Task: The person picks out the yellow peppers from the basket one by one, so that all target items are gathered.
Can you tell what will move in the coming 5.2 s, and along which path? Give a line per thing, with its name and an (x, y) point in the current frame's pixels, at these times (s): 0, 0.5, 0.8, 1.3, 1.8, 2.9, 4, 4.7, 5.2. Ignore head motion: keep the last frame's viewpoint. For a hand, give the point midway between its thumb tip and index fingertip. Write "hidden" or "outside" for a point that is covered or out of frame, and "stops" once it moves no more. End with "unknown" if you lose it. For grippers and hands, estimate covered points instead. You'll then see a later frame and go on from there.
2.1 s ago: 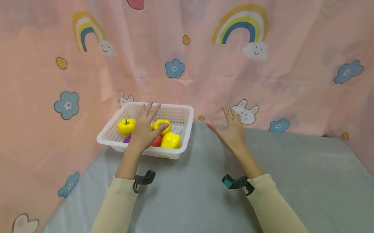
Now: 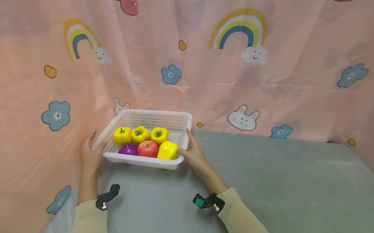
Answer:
white plastic basket: (144, 138) (145, 139) (147, 137) (152, 131) (175, 130) (216, 140) (220, 143) stops
yellow bell pepper: (168, 151) (168, 151) (170, 149) (177, 143) (201, 144) (243, 154) (247, 156) stops
yellow bell pepper: (160, 135) (159, 136) (161, 133) (167, 127) (190, 127) (226, 137) (229, 139) stops
left hand: (108, 135) (109, 137) (110, 134) (116, 127) (139, 124) (180, 138) (180, 129) (181, 131) (182, 132)
right hand: (188, 139) (189, 139) (191, 137) (201, 132) (227, 134) (268, 142) (272, 143) (272, 141) (276, 137)

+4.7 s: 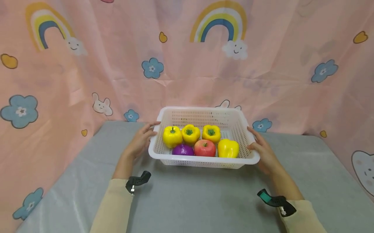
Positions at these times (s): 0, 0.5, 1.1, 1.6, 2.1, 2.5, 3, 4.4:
yellow bell pepper: (228, 149) (227, 149) (227, 149) (227, 149) (227, 149) (227, 149) (223, 148) (219, 148)
right hand: (252, 134) (256, 131) (250, 114) (236, 116) (228, 123) (225, 127) (223, 134) (220, 143)

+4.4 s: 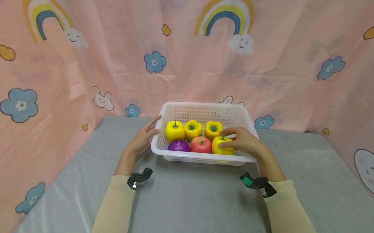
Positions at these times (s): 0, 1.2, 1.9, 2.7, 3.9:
yellow bell pepper: (223, 146) (235, 129) (259, 122) (257, 121) (269, 118)
right hand: (223, 140) (240, 122) (265, 113) (258, 115) (274, 112)

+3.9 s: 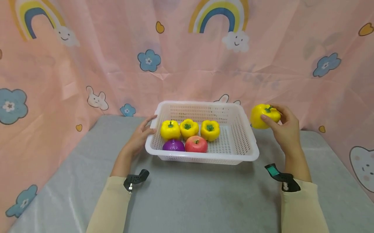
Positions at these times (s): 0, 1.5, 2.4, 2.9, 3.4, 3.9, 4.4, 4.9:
yellow bell pepper: (264, 116) (261, 126) stops
right hand: (270, 110) (266, 120) (266, 120) (268, 119) (274, 109) (270, 103) (238, 109) (220, 119)

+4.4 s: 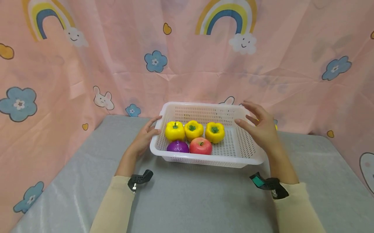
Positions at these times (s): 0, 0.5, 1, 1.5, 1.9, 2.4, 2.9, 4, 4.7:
yellow bell pepper: (214, 133) (214, 133) (214, 133) (214, 133) (214, 132) (214, 132) (215, 132) (226, 128) (251, 120)
right hand: (243, 112) (226, 121) (220, 126) (217, 129) (215, 128) (215, 128) (217, 130) (230, 129) (257, 119)

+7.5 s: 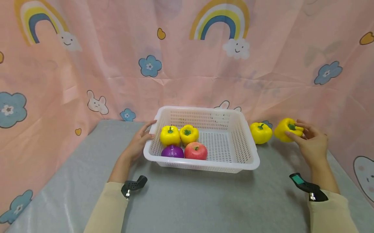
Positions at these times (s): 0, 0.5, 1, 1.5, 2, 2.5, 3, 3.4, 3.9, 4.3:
yellow bell pepper: (288, 130) (284, 134) (281, 138) (281, 138) (281, 139) (282, 138) (282, 135) (280, 135) stops
right hand: (295, 126) (290, 129) (287, 132) (285, 132) (285, 133) (287, 133) (287, 130) (285, 131) stops

